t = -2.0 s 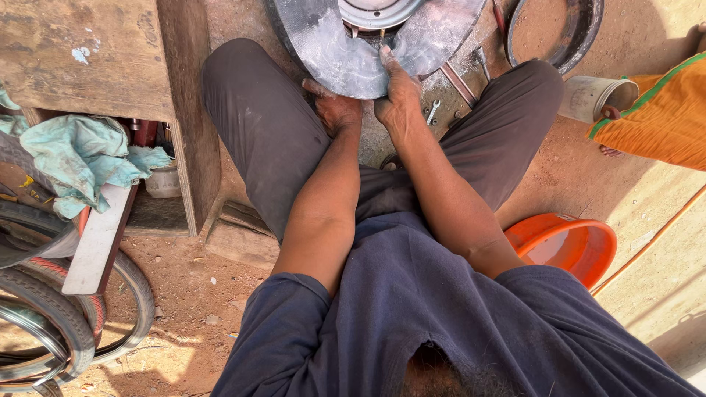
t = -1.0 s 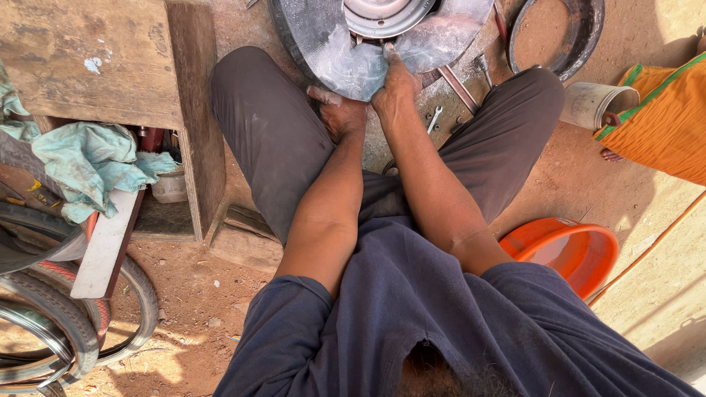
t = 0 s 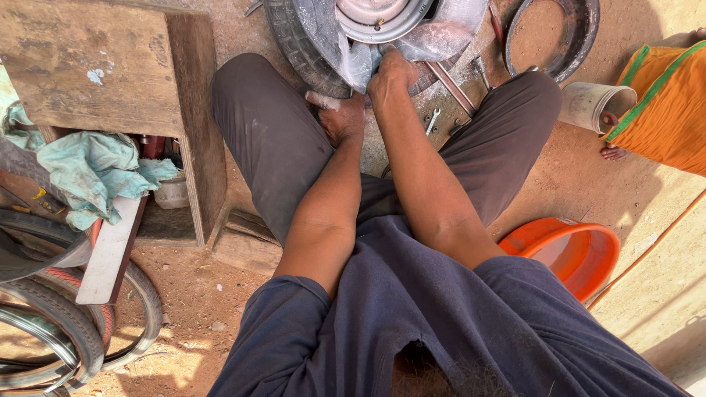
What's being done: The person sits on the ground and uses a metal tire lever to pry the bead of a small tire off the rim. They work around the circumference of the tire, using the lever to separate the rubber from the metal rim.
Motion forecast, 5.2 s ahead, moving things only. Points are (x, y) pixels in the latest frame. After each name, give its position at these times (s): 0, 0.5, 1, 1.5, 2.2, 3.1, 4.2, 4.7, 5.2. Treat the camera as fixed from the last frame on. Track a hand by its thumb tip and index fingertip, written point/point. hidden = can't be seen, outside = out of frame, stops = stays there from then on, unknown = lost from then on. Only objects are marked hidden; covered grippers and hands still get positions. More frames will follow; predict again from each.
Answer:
gray rubber inner tube: (370, 57) (370, 54) (372, 52) (374, 51) (398, 41) (420, 35) (441, 16) outside outside
metal tire lever: (450, 87) (450, 87) (450, 87) (450, 87) (453, 75) (544, 92) (550, 31) hidden hidden
left hand: (361, 89)/(305, 93) (365, 85)/(305, 95) (365, 87)/(306, 97) (360, 92)/(303, 97) (369, 79)/(308, 88) (375, 74)/(343, 95) unknown
right hand: (384, 47)/(381, 50) (382, 47)/(379, 48) (371, 42)/(370, 43) (379, 49)/(382, 46) (450, 90)/(466, 72) (551, 116)/(557, 104) (548, 51)/(546, 45) (371, 4)/outside outside

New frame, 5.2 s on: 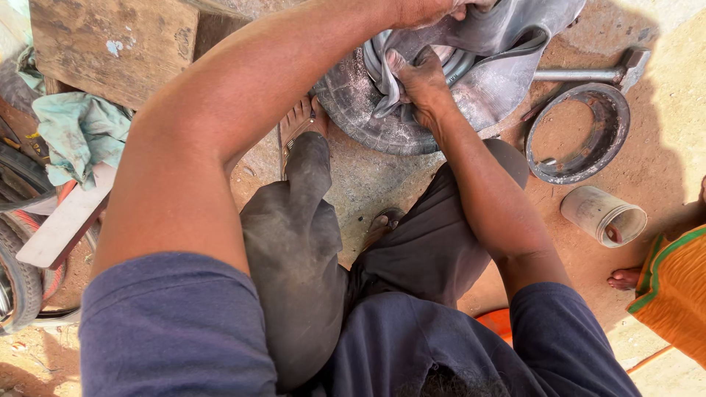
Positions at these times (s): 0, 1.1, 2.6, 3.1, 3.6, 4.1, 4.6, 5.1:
gray rubber inner tube: (480, 61) (474, 77) (449, 92) (450, 91) (450, 89) (448, 87) (446, 86) (443, 93)
small tire on silver rim: (414, 55) (414, 55) (414, 55) (396, 83) (401, 83) stops
left hand: (393, 34)/(382, 18) (360, 75)/(363, 63) (371, 104)/(354, 93) (362, 114)/(343, 108) (371, 124)/(351, 109) (378, 131)/(354, 115) (372, 131)/(351, 120) (372, 136)/(347, 117)
right hand: (385, 52)/(392, 55) (407, 80)/(412, 55) (395, 113)/(412, 105) (398, 123)/(413, 114) (395, 119)/(395, 96) (393, 115)/(391, 113) (386, 125)/(382, 125) (405, 130)/(397, 126)

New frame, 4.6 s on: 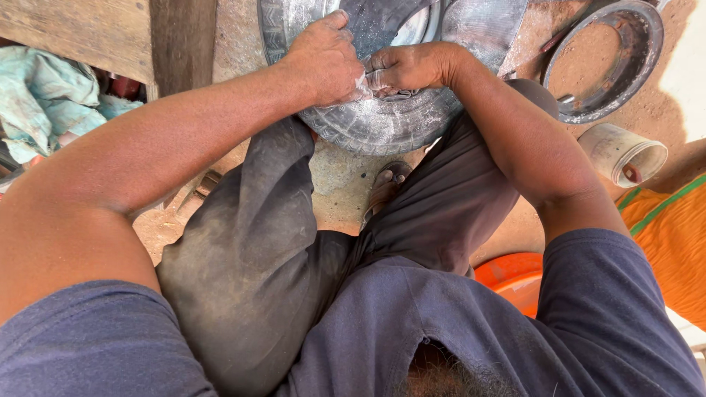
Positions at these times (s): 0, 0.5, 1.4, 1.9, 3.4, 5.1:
gray rubber inner tube: (441, 24) (439, 33) (411, 3) outside (362, 11) (353, 30)
small tire on silver rim: (386, 35) (386, 34) (380, 1) (383, 1) outside (352, 3)
left hand: (354, 94)/(329, 83) (355, 100)/(325, 80) (333, 90)/(331, 89) (368, 63)/(353, 58) (354, 100)/(330, 85) (355, 25)/(319, 29)
right hand: (371, 85)/(368, 82) (392, 90)/(384, 85) (344, 38)/(339, 37) (364, 46)/(361, 53) (360, 69)/(373, 64) (367, 71)/(384, 60)

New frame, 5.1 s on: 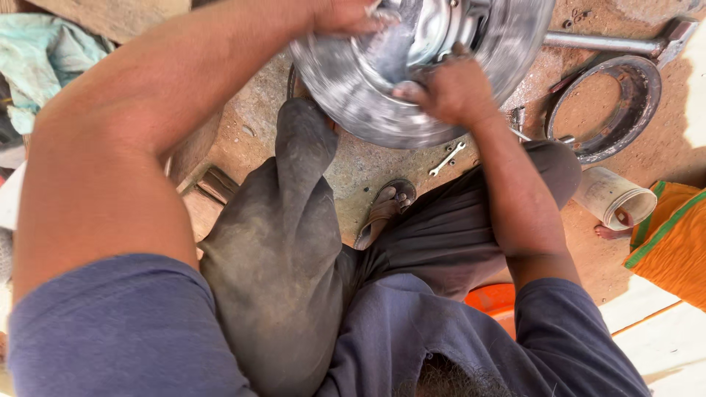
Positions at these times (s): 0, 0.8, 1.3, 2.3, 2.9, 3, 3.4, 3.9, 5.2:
gray rubber inner tube: (392, 44) (389, 39) (410, 48) (395, 52) (391, 56) (391, 55) (393, 29) (395, 60) (392, 50)
small tire on silver rim: (419, 31) (422, 32) (417, 32) (420, 30) (418, 35) (417, 34) (419, 31) (423, 44) (433, 51)
left hand: (396, 39)/(356, 35) (363, 110)/(357, 93) (380, 115)/(361, 64) (375, 114)/(349, 84) (379, 116)/(349, 80) (379, 116)/(351, 81) (376, 90)/(369, 55) (384, 71)/(365, 41) (375, 146)/(374, 115)
right hand: (399, 87)/(414, 78) (377, 44)/(399, 19) (399, 47)/(412, 4) (394, 73)/(403, 65) (412, 89)/(414, 83) (416, 88)/(415, 84) (409, 85)/(415, 72) (413, 94)/(427, 81) (386, 67)/(385, 47)

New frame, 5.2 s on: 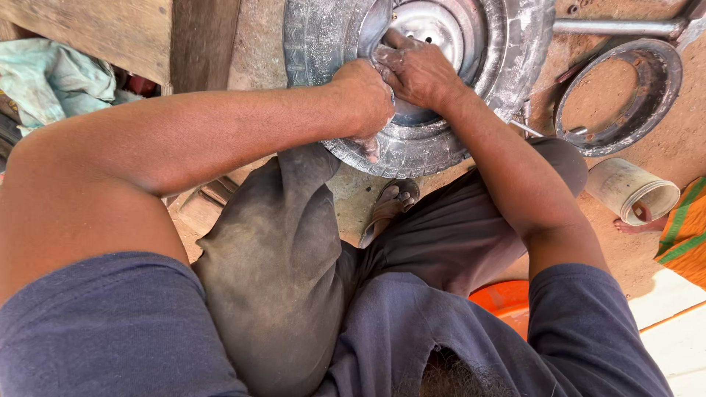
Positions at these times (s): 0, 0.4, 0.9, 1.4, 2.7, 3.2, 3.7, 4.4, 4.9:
gray rubber inner tube: (381, 55) (396, 94) (395, 108) (405, 110) (458, 94) (464, 84) (469, 83) hidden hidden
small tire on silver rim: (419, 53) (418, 51) (416, 54) (418, 56) (422, 71) (424, 67) (423, 68) (422, 66) (433, 73)
left hand: (370, 150)/(368, 119) (370, 163)/(366, 123) (373, 165)/(363, 119) (374, 160)/(360, 115) (374, 159)/(380, 105) (381, 160)/(362, 114) (375, 163)/(369, 107) (377, 122)/(354, 84) (384, 143)/(389, 90)
right hand: (376, 72)/(373, 53) (365, 54)/(366, 36) (374, 60)/(379, 13) (386, 76)/(372, 37) (391, 117)/(397, 79) (393, 120)/(392, 115) (405, 123)/(397, 113) (423, 106)/(436, 94) (408, 111)/(398, 85)

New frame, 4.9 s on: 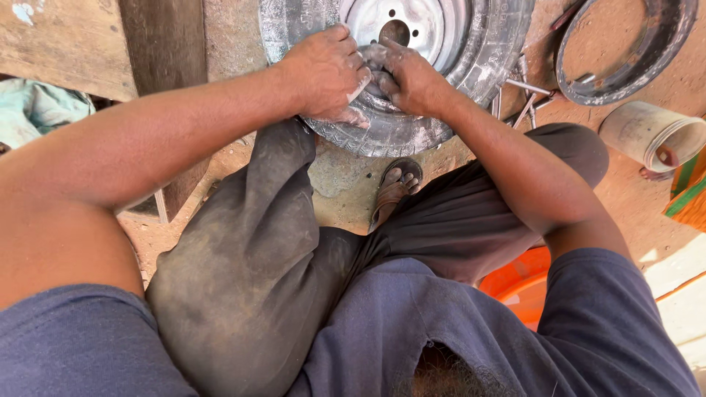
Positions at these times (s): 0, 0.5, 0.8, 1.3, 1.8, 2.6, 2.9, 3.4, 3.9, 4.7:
small tire on silver rim: (395, 36) (398, 47) (402, 42) (397, 44) (394, 49) (393, 55) (399, 54) (400, 50) stops
left hand: (358, 124)/(354, 66) (360, 125)/(338, 91) (360, 111)/(344, 84) (361, 113)/(350, 74) (371, 121)/(364, 71) (367, 164)/(351, 116) (369, 164)/(351, 111) (367, 158)/(343, 114) (371, 155)/(363, 94) (344, 80)/(348, 47)
right hand: (378, 83)/(362, 58) (369, 91)/(346, 67) (364, 72)/(355, 53) (364, 60)/(355, 26) (413, 99)/(396, 83) (404, 133)/(402, 114) (390, 125)/(379, 95) (376, 85)/(355, 48) (375, 76)/(347, 47) (407, 128)/(396, 82)

